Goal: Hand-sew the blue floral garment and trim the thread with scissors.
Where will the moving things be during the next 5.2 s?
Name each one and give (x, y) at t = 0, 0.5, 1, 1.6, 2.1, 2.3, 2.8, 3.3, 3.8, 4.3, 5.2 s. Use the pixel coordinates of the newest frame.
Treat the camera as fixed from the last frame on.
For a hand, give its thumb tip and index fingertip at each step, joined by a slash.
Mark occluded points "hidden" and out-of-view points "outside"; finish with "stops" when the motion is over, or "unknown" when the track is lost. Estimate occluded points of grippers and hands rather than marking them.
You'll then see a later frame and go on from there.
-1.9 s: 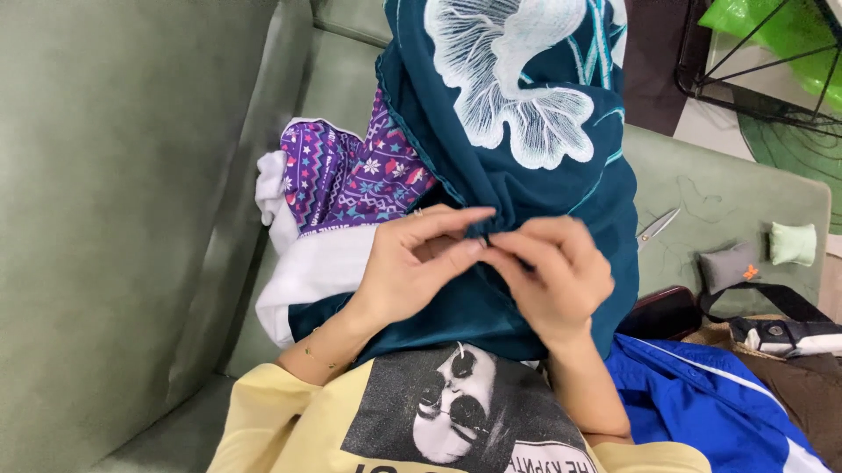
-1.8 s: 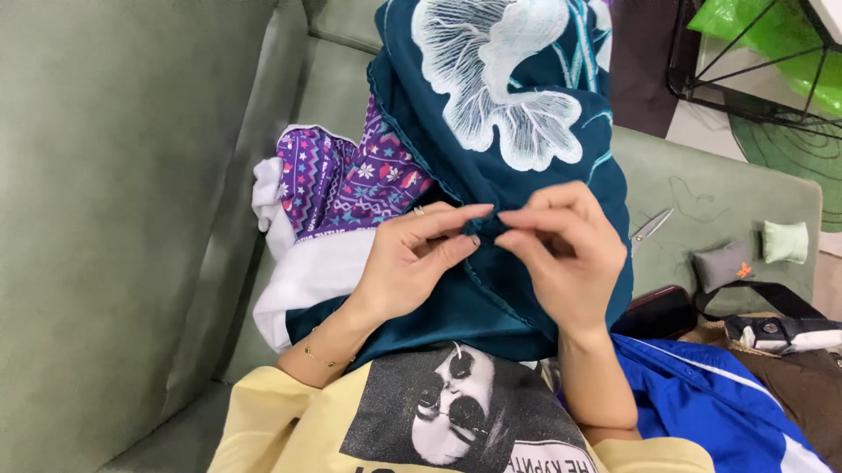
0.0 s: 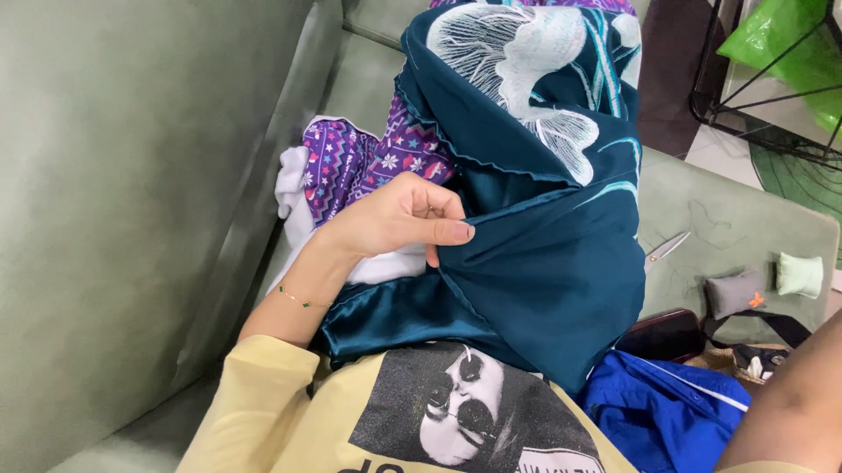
teal floral embroidered garment: (533, 197) (536, 197) (533, 201) (525, 209) (553, 180) (544, 182) (534, 171) (533, 171) (529, 176) stops
left hand: (469, 234)/(466, 242) (474, 221)/(470, 238) (490, 225)/(500, 219) (427, 103)/(456, 125) outside outside (458, 97)/(417, 155) (503, 218)/(508, 177) (492, 249)/(493, 198) (494, 251)/(500, 217) (497, 265)/(499, 220)

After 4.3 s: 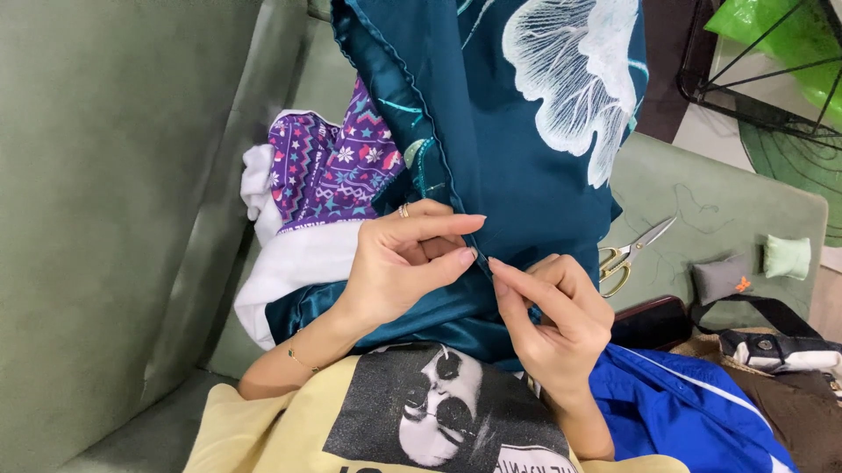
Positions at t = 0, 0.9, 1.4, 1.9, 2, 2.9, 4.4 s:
sewing needle with thread: (485, 261) (484, 273) (485, 279) (479, 272) (479, 273) (479, 283) (472, 273)
left hand: (473, 256)/(478, 221) (476, 270)/(477, 223) (477, 283)/(476, 214) (466, 258)/(468, 224) (467, 263)/(469, 220) (465, 279)/(468, 228) (457, 265)/(461, 223)
right hand: (501, 269)/(497, 262) (484, 279)/(492, 276) (478, 285)/(494, 280) (485, 281)/(488, 278) (490, 276)/(490, 279) (475, 294)/(488, 293) (485, 271)/(484, 277)

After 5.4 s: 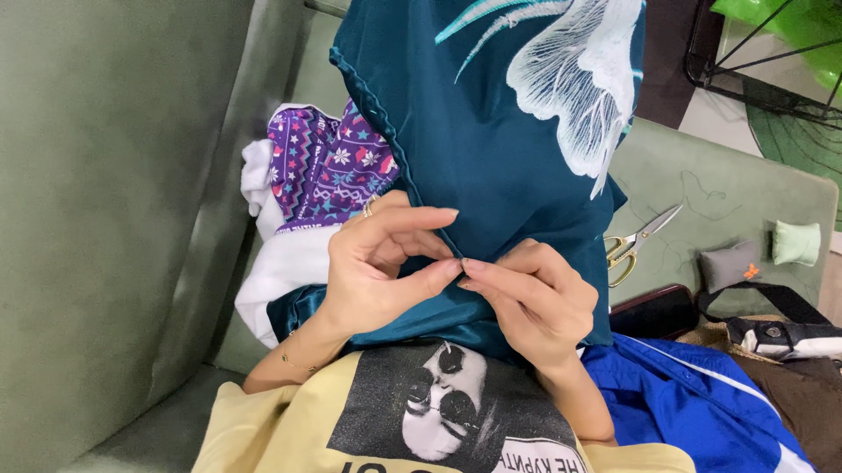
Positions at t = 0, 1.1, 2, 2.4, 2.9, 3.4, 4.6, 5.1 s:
teal floral embroidered garment: (497, 177) (496, 175) (497, 177) (495, 177) (495, 165) (485, 164) (478, 168) (484, 169)
sewing needle with thread: (462, 264) (461, 267) (461, 268) (465, 267) (471, 228) (619, 99) hidden hidden
left hand: (456, 271)/(449, 214) (439, 263)/(437, 217) (441, 267)/(439, 222) (453, 271)/(455, 218) (457, 232)/(465, 191) (463, 263)/(473, 204) (422, 228)/(421, 245) (432, 234)/(421, 249)
right hand: (470, 267)/(471, 270) (469, 277)/(473, 276) (460, 283)/(470, 276) (460, 271)/(469, 270) (463, 234)/(485, 219) (633, 79)/(630, 122) unknown

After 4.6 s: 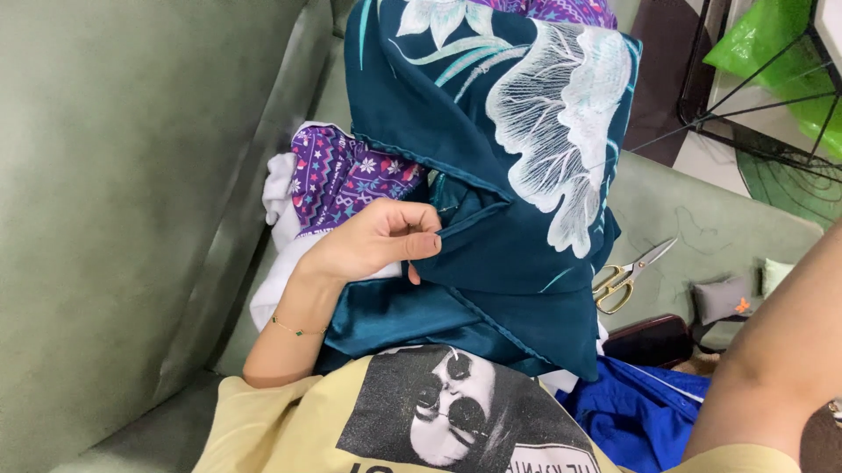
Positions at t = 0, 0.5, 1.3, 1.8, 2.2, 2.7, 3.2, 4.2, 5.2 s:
teal floral embroidered garment: (493, 184) (499, 186) (486, 175) (476, 182) (481, 178) (481, 181) (483, 183) (487, 188) (492, 189)
sewing needle with thread: hidden hidden hidden hidden (448, 261) (447, 268) (445, 274) stops
left hand: (440, 237)/(437, 253) (449, 242)/(437, 257) (463, 240)/(475, 231) (402, 217)/(351, 172) (429, 261)/(418, 219) (435, 268)/(433, 233) (438, 273)/(434, 237) (442, 283)/(432, 227) (434, 272)/(427, 230)

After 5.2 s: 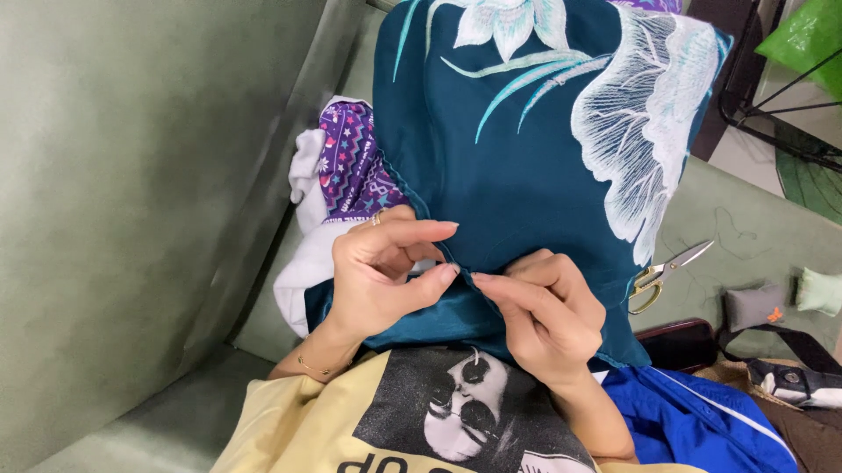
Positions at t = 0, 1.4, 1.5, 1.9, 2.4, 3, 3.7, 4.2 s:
left hand: (456, 270)/(452, 225) (456, 286)/(450, 231) (456, 284)/(450, 230) (456, 286)/(449, 236) (460, 287)/(456, 225) (443, 260)/(435, 229) (448, 272)/(440, 230) (451, 279)/(445, 228)
right hand: (492, 272)/(483, 277) (479, 284)/(479, 287) (480, 283)/(479, 288) (476, 290)/(479, 293) (474, 284)/(481, 286) (481, 272)/(483, 274) (481, 280)/(478, 281) (472, 284)/(476, 288)

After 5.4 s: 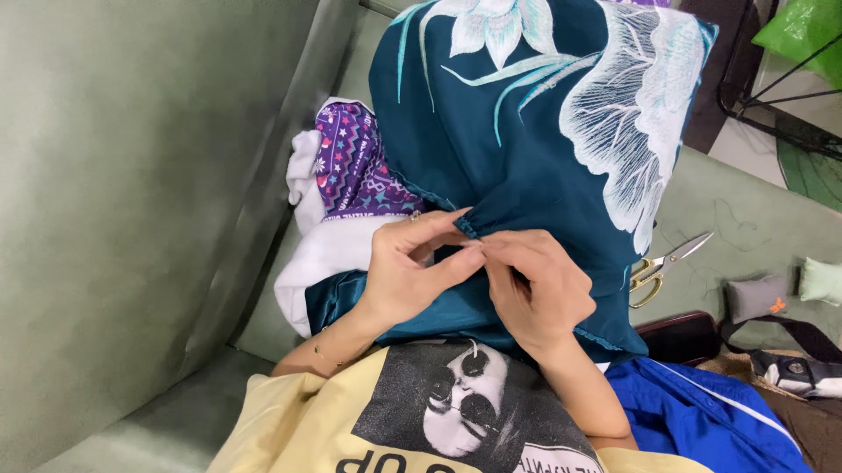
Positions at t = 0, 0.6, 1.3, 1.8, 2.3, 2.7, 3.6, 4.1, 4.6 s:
teal floral embroidered garment: (524, 177) (523, 184) (519, 181) (511, 180) (516, 180) (508, 179) (525, 162) (514, 165) (505, 156)
sewing needle with thread: (479, 240) (686, 135) (709, 128) hidden hidden hidden hidden hidden hidden
left hand: (482, 253)/(478, 214) (489, 251)/(495, 208) (476, 246)/(475, 250) (462, 243)/(462, 249) (462, 238)/(462, 240) (479, 240)/(496, 252) unknown
right hand: (480, 227)/(485, 228) (717, 81)/(713, 144) (748, 96)/(759, 108) unknown

